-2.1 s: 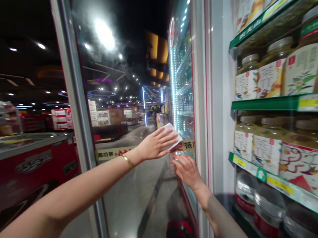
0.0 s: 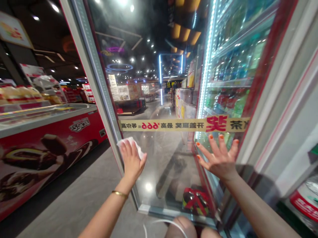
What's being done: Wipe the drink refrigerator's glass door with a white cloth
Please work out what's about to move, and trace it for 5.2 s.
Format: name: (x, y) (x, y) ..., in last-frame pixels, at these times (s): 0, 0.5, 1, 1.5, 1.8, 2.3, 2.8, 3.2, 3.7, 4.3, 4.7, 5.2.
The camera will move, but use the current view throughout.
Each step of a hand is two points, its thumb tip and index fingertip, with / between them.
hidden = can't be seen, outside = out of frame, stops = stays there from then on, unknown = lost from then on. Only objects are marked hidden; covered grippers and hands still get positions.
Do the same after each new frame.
white cloth: (130, 148) (132, 142) (138, 135) (162, 137) (141, 122) (155, 118) (182, 123) (160, 105) (141, 118) (164, 151) (152, 120) (164, 114)
left hand: (149, 155)/(139, 143) (148, 148)/(133, 139) (151, 143)/(140, 132) (168, 147)/(163, 132) (160, 133)/(149, 120) (170, 133)/(164, 119) (186, 139)/(189, 124) (177, 124)/(175, 106) (159, 130)/(150, 117) (167, 158)/(166, 146) (164, 134)/(158, 119) (172, 132)/(171, 114)
right hand: (197, 152)/(196, 142) (166, 147)/(155, 136) (163, 143)/(153, 132) (180, 137)/(178, 121) (186, 136)/(183, 122) (197, 143)/(198, 129) (198, 142)/(205, 128) (199, 141)/(209, 128) stops

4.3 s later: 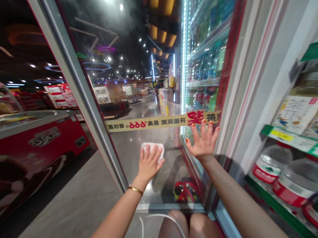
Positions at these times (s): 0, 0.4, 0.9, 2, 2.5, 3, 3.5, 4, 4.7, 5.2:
white cloth: (153, 152) (137, 122) (149, 115) (184, 122) (192, 131) (187, 128) (136, 147) (139, 148) (116, 135) (159, 165)
left hand: (156, 158)/(154, 146) (151, 135)/(143, 121) (159, 132)/(156, 115) (178, 135)/(192, 122) (189, 141)/(204, 133) (183, 141)/(196, 130) (146, 152)/(145, 139) (147, 153)/(148, 140) (136, 140)/(119, 128) (164, 172)/(166, 159)
right hand: (187, 139)/(192, 125) (186, 138)/(192, 126) (186, 138)/(191, 124) (185, 130)/(206, 115) (188, 138)/(210, 124) (199, 140)/(220, 125) (168, 121)/(168, 102) (172, 121)/(171, 105) (172, 121)/(170, 102) (172, 118)/(170, 101)

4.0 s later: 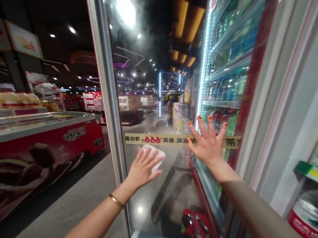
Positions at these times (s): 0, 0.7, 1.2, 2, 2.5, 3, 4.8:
white cloth: (153, 157) (134, 141) (168, 180) (161, 180) (207, 138) (208, 129) (165, 148)
left hand: (159, 164)/(162, 151) (149, 150)/(137, 136) (172, 189)/(176, 175) (142, 167)/(158, 168) (150, 150)/(144, 138) (151, 142)/(148, 131) (148, 147)/(140, 135)
right hand: (187, 137)/(189, 122) (187, 137)/(187, 120) (187, 134)/(188, 118) (173, 185)/(177, 169) (186, 160)/(203, 139) (187, 145)/(195, 123) (160, 149)/(155, 135)

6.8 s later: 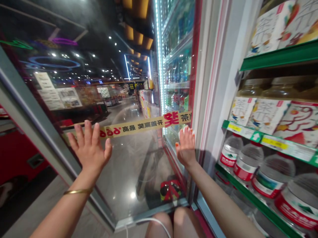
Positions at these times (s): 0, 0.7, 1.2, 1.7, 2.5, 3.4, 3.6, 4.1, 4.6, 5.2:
white cloth: (187, 134) (147, 150) (125, 144) (103, 148) (171, 137) (167, 165) (149, 185) (161, 164) (167, 143) (148, 113)
left hand: (110, 140)/(97, 125) (111, 140)/(98, 126) (106, 141)/(91, 128) (101, 162)/(74, 157) (122, 149)/(115, 135) (120, 149)/(110, 135) (119, 150)/(110, 135) (119, 149)/(110, 135) (120, 148)/(112, 135) (102, 160)/(92, 150)
right hand: (170, 150)/(170, 137) (146, 157)/(137, 148) (136, 118)/(129, 120) (95, 145)/(87, 136) (157, 151)/(158, 136) (150, 179)/(150, 166) (140, 193)/(140, 180) (149, 172)/(149, 158) (155, 155)/(152, 142) (133, 137)/(128, 121)

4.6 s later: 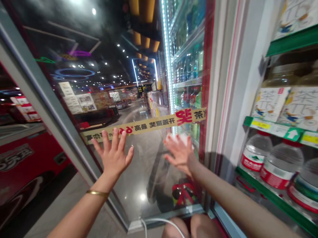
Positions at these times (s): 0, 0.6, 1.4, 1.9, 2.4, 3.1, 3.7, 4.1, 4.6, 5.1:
white cloth: (180, 141) (159, 109) (164, 137) (178, 106) (184, 56) (134, 92) (144, 63) (120, 114) (87, 126) (134, 148)
left hand: (132, 146)/(124, 133) (117, 158)/(108, 147) (117, 159)/(108, 148) (118, 159)/(109, 149) (135, 152)/(124, 141) (136, 152)/(125, 141) (135, 152)/(124, 141) (135, 153)/(125, 143) (134, 154)/(129, 143) (132, 156)/(124, 145)
right hand: (167, 154)/(164, 140) (145, 135)/(139, 119) (160, 141)/(156, 133) (169, 126)/(163, 112) (171, 84)/(169, 65) (141, 97)/(130, 78) (147, 87)/(133, 65) (122, 126)/(105, 111) (85, 138)/(69, 128) unknown

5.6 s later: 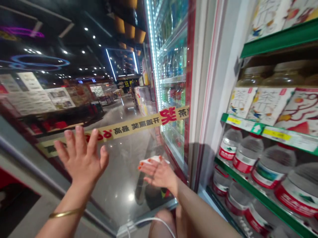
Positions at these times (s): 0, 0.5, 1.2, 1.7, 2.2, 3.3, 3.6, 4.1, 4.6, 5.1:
white cloth: (152, 162) (167, 169) (145, 166) (138, 153) (109, 138) (99, 167) (113, 159) (133, 160) (128, 147) (139, 132)
left hand: (108, 147)/(96, 132) (108, 147)/(96, 129) (109, 145)/(99, 130) (109, 144)/(100, 131) (121, 161)/(114, 145) (126, 163)/(111, 154) (133, 163)/(120, 149) (146, 168)/(150, 151) (139, 160)/(149, 144) (149, 152)/(159, 136)
right hand: (148, 171)/(141, 161) (153, 179)/(148, 168) (145, 174)/(142, 160) (134, 161)/(128, 147) (122, 147)/(116, 125) (161, 130)/(159, 114) (161, 130)/(160, 114) (160, 128)/(159, 113) (166, 130)/(165, 116) (168, 128)/(169, 112)

